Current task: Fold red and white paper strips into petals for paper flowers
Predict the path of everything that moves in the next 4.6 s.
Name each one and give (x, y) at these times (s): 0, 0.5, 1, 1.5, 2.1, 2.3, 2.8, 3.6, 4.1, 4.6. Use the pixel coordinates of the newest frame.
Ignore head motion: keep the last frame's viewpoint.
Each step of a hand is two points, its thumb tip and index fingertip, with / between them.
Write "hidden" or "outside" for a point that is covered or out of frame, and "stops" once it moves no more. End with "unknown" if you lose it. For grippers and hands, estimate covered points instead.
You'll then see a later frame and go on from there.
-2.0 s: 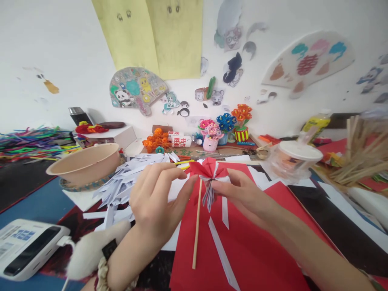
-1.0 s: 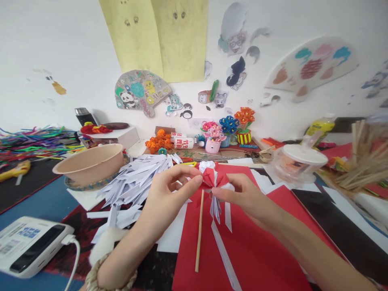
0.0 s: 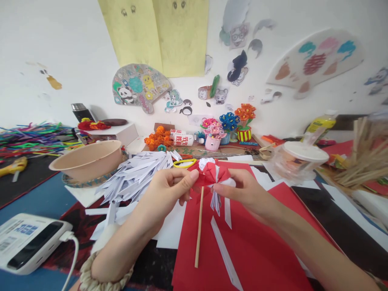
red and white folded paper flower: (213, 181) (212, 176) (212, 173) (209, 176) (213, 184) (213, 184) (214, 182) (209, 194) (212, 202) (207, 187)
left hand: (206, 172)/(198, 194) (210, 176)/(202, 189) (213, 176)/(205, 190) (206, 176)/(204, 185) (210, 180)/(205, 190) (211, 180)/(205, 196) (206, 178)/(202, 187) (209, 180)/(204, 191) (216, 187)/(208, 198) (206, 177)/(202, 187)
right hand: (210, 186)/(204, 185) (211, 184)/(203, 180) (210, 182)/(205, 178) (209, 183)/(201, 182) (205, 199)/(207, 166) (207, 201)/(209, 166) (208, 195)/(213, 164) (211, 185)/(214, 188) (212, 186)/(215, 190) (206, 194)/(203, 171)

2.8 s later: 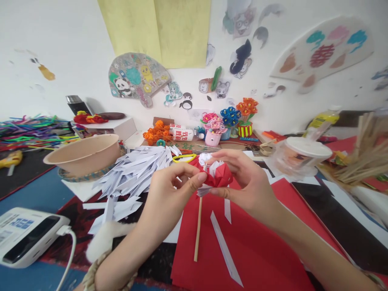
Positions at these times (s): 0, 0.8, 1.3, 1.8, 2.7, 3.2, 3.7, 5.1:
red and white folded paper flower: (215, 177) (210, 189) (212, 197) (207, 182) (212, 184) (217, 173) (214, 173) (213, 179)
left hand: (207, 173)/(203, 182) (210, 175)/(204, 186) (216, 182)/(208, 193) (206, 172)/(202, 182) (211, 178)/(202, 199) (210, 175)/(202, 186) (209, 175)/(206, 185) (212, 177)/(207, 186)
right hand: (208, 191)/(214, 158) (212, 180)/(214, 183) (212, 181)/(216, 185) (206, 189)/(203, 166) (211, 200)/(199, 165) (213, 184)/(210, 151) (210, 188)/(207, 155) (211, 193)/(203, 165)

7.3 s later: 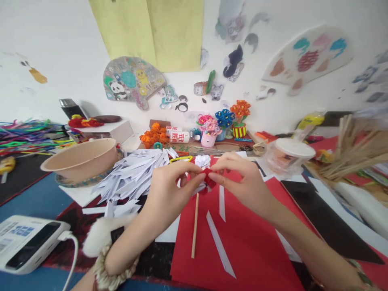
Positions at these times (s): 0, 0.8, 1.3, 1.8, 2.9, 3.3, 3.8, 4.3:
red and white folded paper flower: (206, 179) (207, 197) (209, 197) (210, 197) (211, 198) (211, 196) stops
left hand: (203, 175)/(204, 180) (208, 214)/(207, 212) (203, 208)/(203, 211) (206, 212)/(206, 212) (206, 211)/(207, 213) (206, 210)/(207, 209) (209, 212)/(208, 213) (205, 207)/(210, 204)
right hand: (210, 173)/(209, 176) (220, 208)/(213, 210) (218, 208)/(213, 210) (220, 210)/(217, 214) (218, 211)/(216, 212) (221, 210)/(217, 213) (219, 209)/(215, 212) (225, 204)/(217, 206)

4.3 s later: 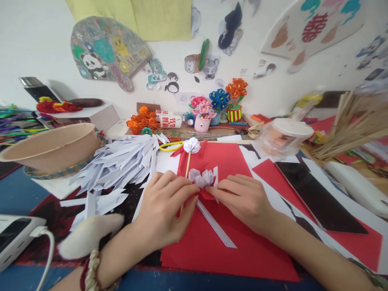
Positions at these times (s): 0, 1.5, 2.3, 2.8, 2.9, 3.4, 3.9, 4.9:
red and white folded paper flower: (202, 179) (206, 186) (209, 187) (209, 186) (209, 185) (205, 184) (195, 173) (188, 190)
left hand: (195, 193)/(200, 190) (200, 195)/(198, 182) (202, 197)/(205, 186) (200, 195)/(207, 185) (200, 195)/(207, 187) (194, 189)/(200, 180) (180, 178)/(183, 170) (180, 193)/(193, 170)
right hand: (216, 189)/(208, 191) (212, 188)/(215, 200) (217, 190)/(219, 205) (217, 191)/(213, 199) (216, 191)/(212, 197) (217, 191)/(215, 193) (203, 192)/(208, 197) (201, 186)/(200, 189)

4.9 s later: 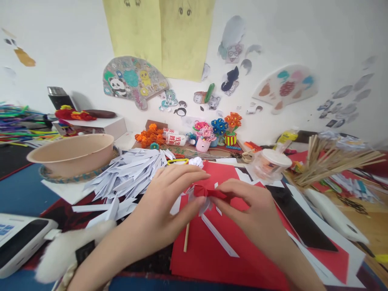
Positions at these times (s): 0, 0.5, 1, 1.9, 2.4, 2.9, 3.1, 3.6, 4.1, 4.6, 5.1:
red and white folded paper flower: (205, 198) (203, 184) (204, 186) (204, 183) (204, 183) (204, 184) (205, 184) (205, 183) (207, 184) stops
left hand: (201, 199)/(211, 182) (193, 183)/(198, 186) (193, 182)/(196, 187) (196, 178)/(197, 183) (196, 178)/(199, 181) (198, 179)/(202, 183) (197, 178)/(201, 183) (198, 177)/(200, 181) (198, 177)/(200, 180) (200, 177)/(201, 181) (205, 177)/(203, 180)
right hand: (214, 196)/(213, 199) (204, 183)/(204, 188) (208, 185)/(205, 187) (210, 182)/(203, 182) (209, 181)/(203, 182) (209, 182)/(206, 184) (210, 183)/(207, 184) (209, 181)/(207, 184) (207, 181)/(208, 183) (207, 178)/(207, 185) (209, 178)/(206, 180)

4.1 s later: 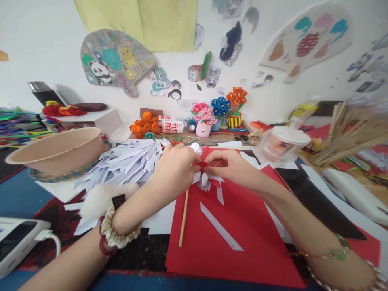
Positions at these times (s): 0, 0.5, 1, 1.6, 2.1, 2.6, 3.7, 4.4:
red and white folded paper flower: (205, 173) (208, 174) (207, 171) (206, 172) (205, 172) (209, 163) (213, 148) (210, 152)
left hand: (195, 166)/(197, 169) (196, 166)/(198, 171) (201, 166)/(200, 169) (198, 167)/(200, 173) (198, 168)/(202, 169) (201, 162)/(206, 163) (210, 151)/(205, 154) (209, 153)/(205, 161)
right hand: (204, 170)/(205, 172) (202, 168)/(204, 175) (204, 168)/(203, 169) (208, 168)/(206, 171) (208, 169)/(204, 170) (212, 159)/(203, 155) (206, 165)/(211, 130) (213, 161)/(204, 138)

